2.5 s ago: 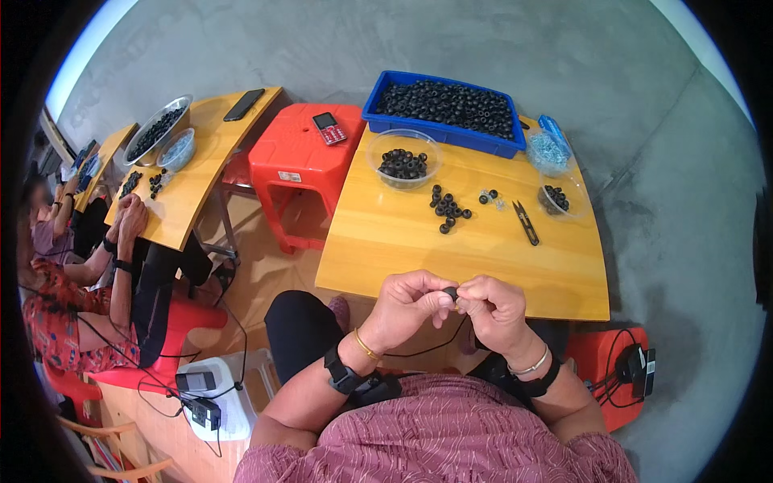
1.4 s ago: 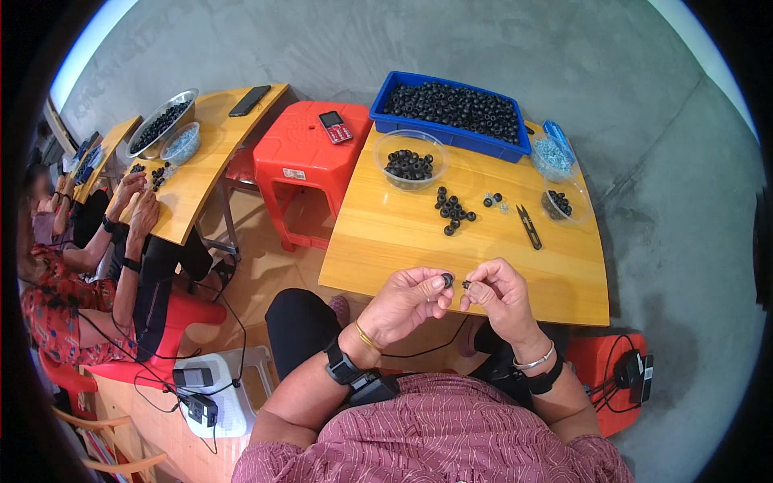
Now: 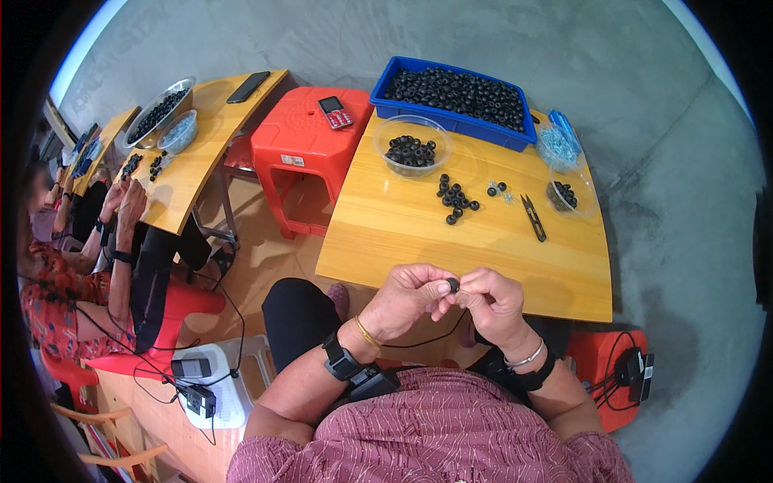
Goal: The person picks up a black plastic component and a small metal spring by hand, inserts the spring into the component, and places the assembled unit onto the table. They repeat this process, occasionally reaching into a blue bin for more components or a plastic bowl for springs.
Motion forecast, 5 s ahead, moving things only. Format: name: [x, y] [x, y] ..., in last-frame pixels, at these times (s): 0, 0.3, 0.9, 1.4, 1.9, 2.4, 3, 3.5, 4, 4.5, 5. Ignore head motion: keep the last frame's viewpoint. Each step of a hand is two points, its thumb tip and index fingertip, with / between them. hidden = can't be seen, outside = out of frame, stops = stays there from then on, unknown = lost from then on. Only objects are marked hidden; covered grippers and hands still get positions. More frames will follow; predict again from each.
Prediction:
black round plastic component: [452, 285] [454, 286] [461, 294] [458, 294] [460, 299] [454, 296] [453, 296] [466, 282] [459, 300] [460, 296] [467, 287]
left hand: [447, 285]/[456, 282] [448, 283]/[456, 283] [452, 287]/[459, 294] [450, 290]/[459, 293] [457, 300]/[470, 312] [451, 293]/[463, 297] [449, 295]/[460, 301] [454, 310]/[459, 258] [492, 346]/[492, 266] [487, 328]/[485, 274] [461, 287]/[469, 296]
right hand: [461, 290]/[466, 293] [458, 291]/[465, 294] [456, 305]/[456, 281] [451, 303]/[456, 280] [451, 310]/[452, 286] [452, 304]/[448, 284] [447, 306]/[445, 289] [460, 294]/[466, 273] [451, 315]/[454, 287] [453, 312]/[457, 289] [463, 297]/[468, 276]

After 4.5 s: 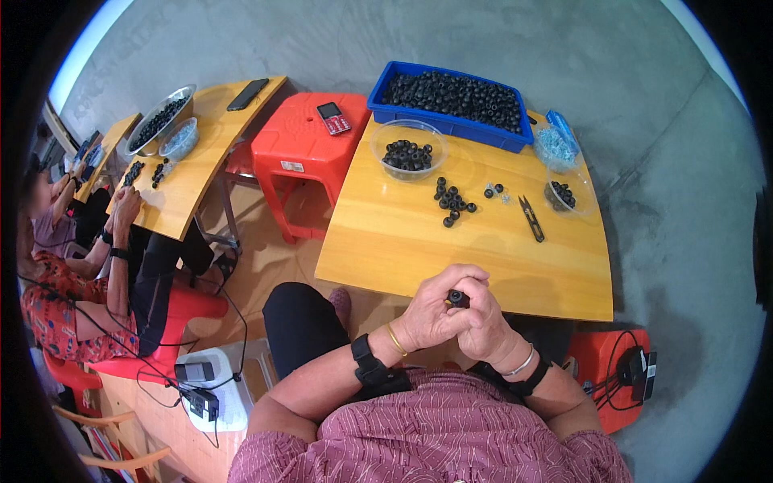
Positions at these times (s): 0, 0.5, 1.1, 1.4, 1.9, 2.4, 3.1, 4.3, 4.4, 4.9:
black round plastic component: [455, 297] [463, 288] [455, 289] [460, 286] [458, 303] [450, 296] [470, 277] hidden hidden hidden
left hand: [482, 328]/[481, 275] [457, 288]/[465, 297] [454, 288]/[459, 298] [468, 310]/[463, 264] [488, 334]/[482, 281] [472, 295]/[470, 278] [458, 279]/[467, 277] [439, 267]/[452, 269] [438, 263]/[451, 265] [428, 262]/[447, 264]
right hand: [450, 313]/[453, 290] [459, 298]/[463, 277] [448, 301]/[454, 281] [452, 303]/[459, 279] [447, 317]/[455, 294] [447, 303]/[448, 292] [488, 280]/[478, 266] [581, 190]/[583, 184] [550, 189]/[551, 184] [506, 193]/[499, 186]

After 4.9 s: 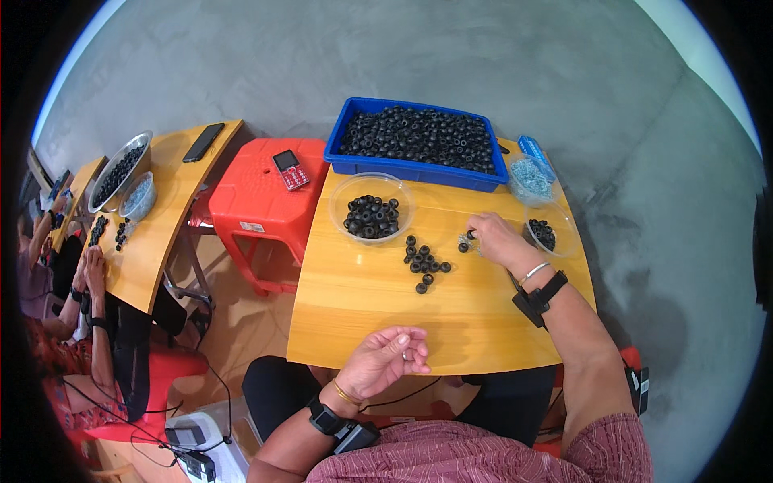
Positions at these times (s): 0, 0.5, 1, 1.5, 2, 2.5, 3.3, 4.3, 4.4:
black round plastic component: [422, 287] [422, 287] [422, 287] [422, 287] [418, 288] [419, 300] [427, 333] [428, 363] [428, 361]
small metal spring: hidden hidden hidden hidden hidden hidden [484, 313] [471, 352] [469, 350]
left hand: [403, 335]/[424, 334] [409, 328]/[430, 325] [398, 314]/[410, 311] [407, 307]/[403, 297] [424, 293]/[412, 280] [423, 304]/[414, 295] [416, 324]/[435, 319] [414, 350]/[444, 340] [412, 349]/[443, 340]
right hand: [481, 237]/[473, 231] [481, 241]/[474, 237] [440, 261]/[438, 261] [415, 256]/[413, 254] [496, 231]/[493, 235] [495, 251]/[498, 250] [489, 314]/[482, 314] [480, 353]/[477, 349] [478, 353]/[476, 349]

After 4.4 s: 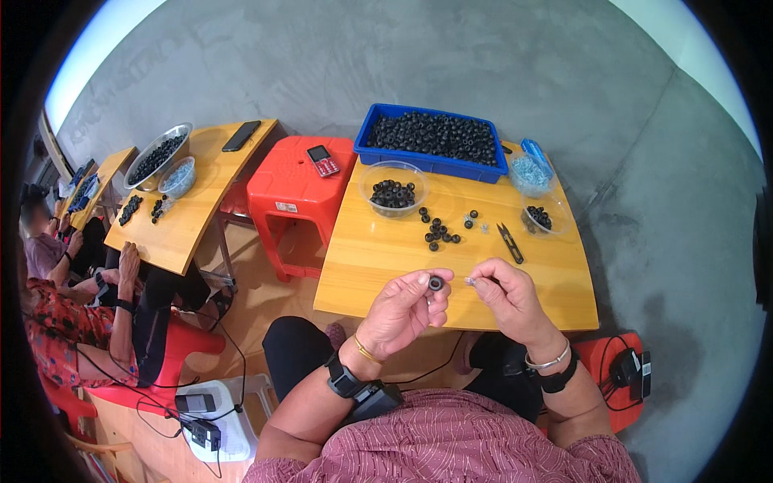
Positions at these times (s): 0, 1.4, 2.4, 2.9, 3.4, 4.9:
small black plastic plug: hidden hidden hidden hidden [473, 270] [455, 288]
left hand: [424, 278]/[448, 274] [433, 291]/[440, 285] [433, 286]/[445, 280] [422, 284]/[437, 279] [429, 292]/[444, 285] [432, 291]/[444, 285]
right hand: [478, 283]/[475, 282] [448, 292]/[457, 288] [448, 284]/[454, 288] [477, 261]/[468, 266] [482, 262]/[465, 264] [465, 289]/[462, 283]

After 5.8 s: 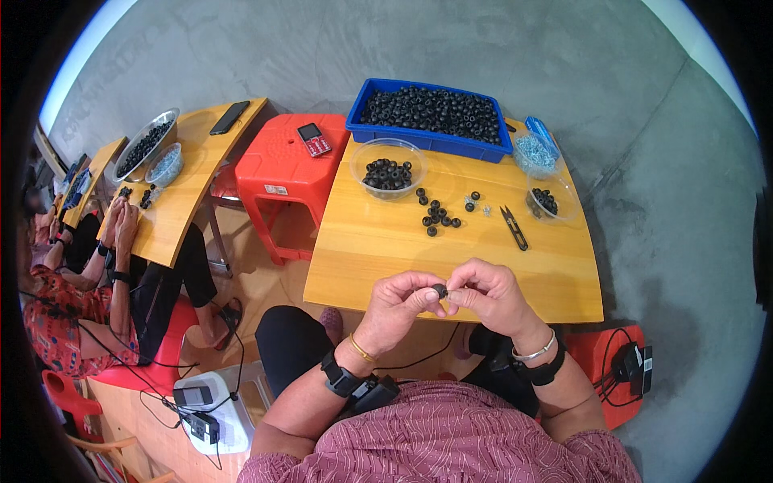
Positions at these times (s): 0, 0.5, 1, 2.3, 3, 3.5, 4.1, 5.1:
left hand: [433, 293]/[443, 286] [435, 299]/[443, 292] [432, 294]/[443, 292] [423, 282]/[433, 282] [425, 288]/[433, 286] [427, 290]/[431, 289] [430, 290]/[429, 289] [426, 279]/[434, 283]
right hand: [452, 295]/[452, 289] [453, 303]/[456, 302] [451, 303]/[455, 303] [447, 291]/[450, 287] [444, 295]/[446, 294] [435, 294]/[441, 291] [439, 296]/[442, 291] [443, 287]/[445, 282]

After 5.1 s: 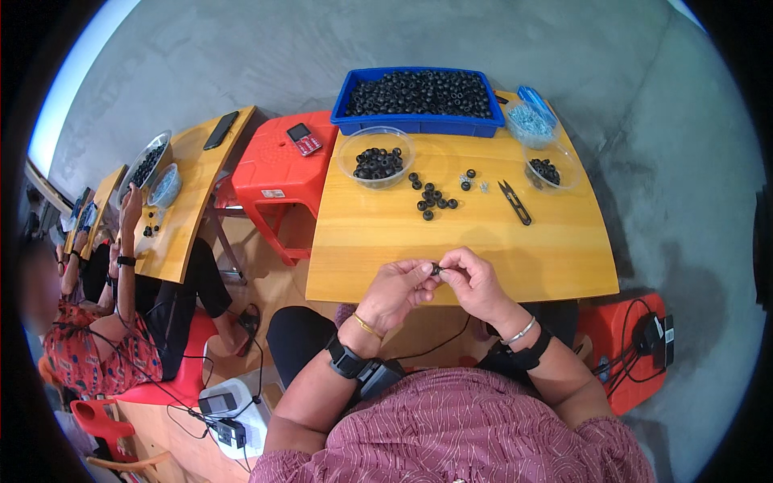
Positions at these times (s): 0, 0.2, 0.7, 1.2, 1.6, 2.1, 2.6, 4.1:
small black plastic plug: [442, 269] [444, 267] [445, 269] [442, 270] [438, 271] hidden hidden [444, 286]
left hand: [425, 265]/[435, 268] [424, 266]/[436, 269] [421, 267]/[432, 266] [423, 269]/[433, 266] [426, 272]/[434, 267] [429, 278]/[436, 275] [434, 282]/[443, 284] [429, 278]/[440, 279]
right hand: [444, 272]/[446, 266] [448, 270]/[448, 264] [450, 270]/[450, 264] [446, 271]/[450, 269] [442, 272]/[447, 274] [447, 276]/[449, 279] [451, 292]/[450, 293] [453, 290]/[456, 286]

